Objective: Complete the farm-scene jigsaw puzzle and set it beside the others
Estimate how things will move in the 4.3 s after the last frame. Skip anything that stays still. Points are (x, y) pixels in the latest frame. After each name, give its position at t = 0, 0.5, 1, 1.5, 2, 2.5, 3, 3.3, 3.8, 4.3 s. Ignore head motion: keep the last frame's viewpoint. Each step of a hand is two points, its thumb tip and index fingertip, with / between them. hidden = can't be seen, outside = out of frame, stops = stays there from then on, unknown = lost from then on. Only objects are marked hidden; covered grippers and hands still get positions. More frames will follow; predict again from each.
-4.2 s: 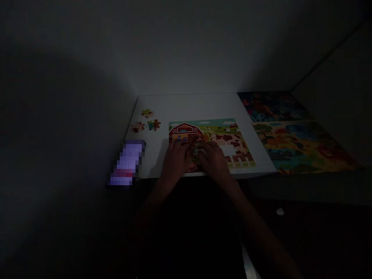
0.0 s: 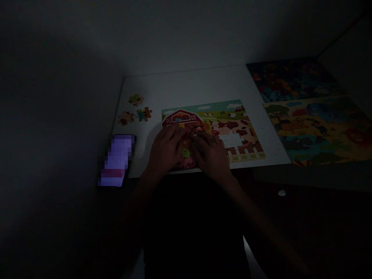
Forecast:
teal and orange puzzle piece: (144, 114) (144, 114) (144, 114) (143, 115) (146, 110) (165, 107) (200, 127) (200, 135) (199, 140) (199, 140)
left hand: (181, 143)/(186, 132) (179, 141)/(180, 129) (179, 143)/(179, 131) (176, 144)/(179, 136) (177, 143)/(179, 136) (178, 144)/(179, 136) (181, 152)/(187, 145) (184, 156)/(190, 148) (192, 161)/(197, 157) (194, 161)/(198, 153)
right hand: (193, 146)/(189, 136) (192, 147)/(189, 139) (187, 143)/(187, 141) (149, 121)/(146, 114) (149, 123)/(147, 106) (163, 111)/(161, 99) (199, 131)/(201, 122) (201, 139)/(196, 128) (201, 141)/(197, 134) (200, 143)/(193, 135)

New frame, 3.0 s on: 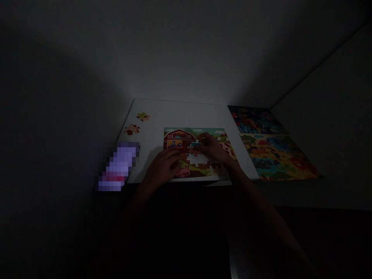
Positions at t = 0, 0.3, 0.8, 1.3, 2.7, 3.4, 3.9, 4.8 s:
teal and orange puzzle piece: (196, 144) (196, 149) (195, 153) (195, 154) (192, 155) (193, 154) (193, 153) (198, 154)
left hand: (178, 163)/(184, 157) (181, 167)/(186, 161) (188, 171)/(192, 168) (190, 171)/(192, 165) (189, 171)/(192, 164) (190, 171)/(193, 164) (190, 169)/(193, 165) (194, 156)/(196, 150)
right hand: (195, 147)/(196, 140) (197, 153)/(193, 144) (197, 154)/(193, 149) (195, 157)/(190, 149) (193, 158)/(189, 154) (198, 153)/(194, 153) (200, 152)/(195, 150) (202, 150)/(196, 148)

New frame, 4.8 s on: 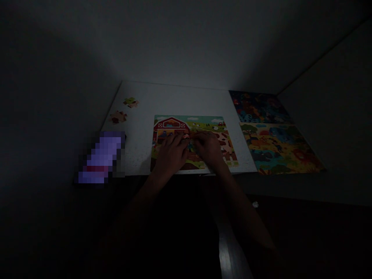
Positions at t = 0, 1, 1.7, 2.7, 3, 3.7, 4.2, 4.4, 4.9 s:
yellow-green puzzle piece: (131, 102) (131, 102) (131, 102) (130, 102) (133, 104) (185, 126) (204, 142) (202, 146) (201, 148)
left hand: (186, 148)/(189, 141) (192, 152)/(191, 139) (192, 158)/(191, 151) unknown
right hand: (196, 141)/(189, 139) (197, 135)/(193, 134) (149, 120)/(145, 115) (131, 106)/(139, 103) (130, 108)/(141, 102) (192, 125)/(189, 122) (209, 141)/(206, 138) (208, 144)/(205, 142) (206, 146)/(203, 143)

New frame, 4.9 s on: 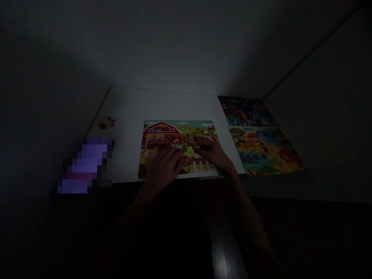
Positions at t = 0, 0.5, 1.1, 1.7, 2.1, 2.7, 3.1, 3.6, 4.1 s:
left hand: (181, 158)/(184, 152) (183, 159)/(184, 155) (182, 160)/(184, 156) (182, 161)/(184, 155) (183, 160)/(185, 155) (186, 158)/(187, 149) (186, 157)/(187, 149) stops
right hand: (195, 150)/(193, 147) (195, 152)/(189, 147) (191, 152)/(188, 148) (191, 152)/(186, 147) (194, 149)/(189, 147) (198, 148)/(193, 149) (197, 149)/(193, 151) (197, 152)/(194, 156) (198, 155)/(196, 161)

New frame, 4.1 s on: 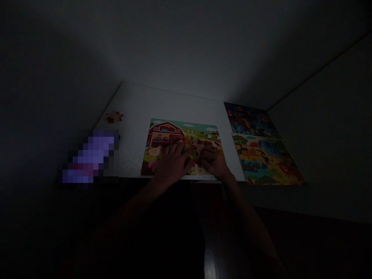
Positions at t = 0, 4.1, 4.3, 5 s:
cream and brown puzzle piece: (114, 117) (147, 109) (170, 120) (213, 145)
right hand: (201, 158)/(198, 163) (153, 115)/(156, 111) (172, 124)/(176, 118) (215, 150)/(218, 141)

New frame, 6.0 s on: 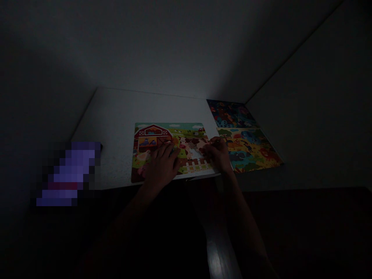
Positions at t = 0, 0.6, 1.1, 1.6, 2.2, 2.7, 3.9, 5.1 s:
cream and brown puzzle piece: (204, 150) (202, 150) (201, 152) (202, 152) (205, 152) (203, 149) (192, 147) (188, 149)
right hand: (206, 145)/(212, 142) (205, 145)/(206, 146) (203, 145)/(197, 142) (202, 152)/(205, 143) (206, 145)/(205, 144) (206, 145)/(210, 140) (195, 149)/(192, 147) (192, 152)/(189, 152)

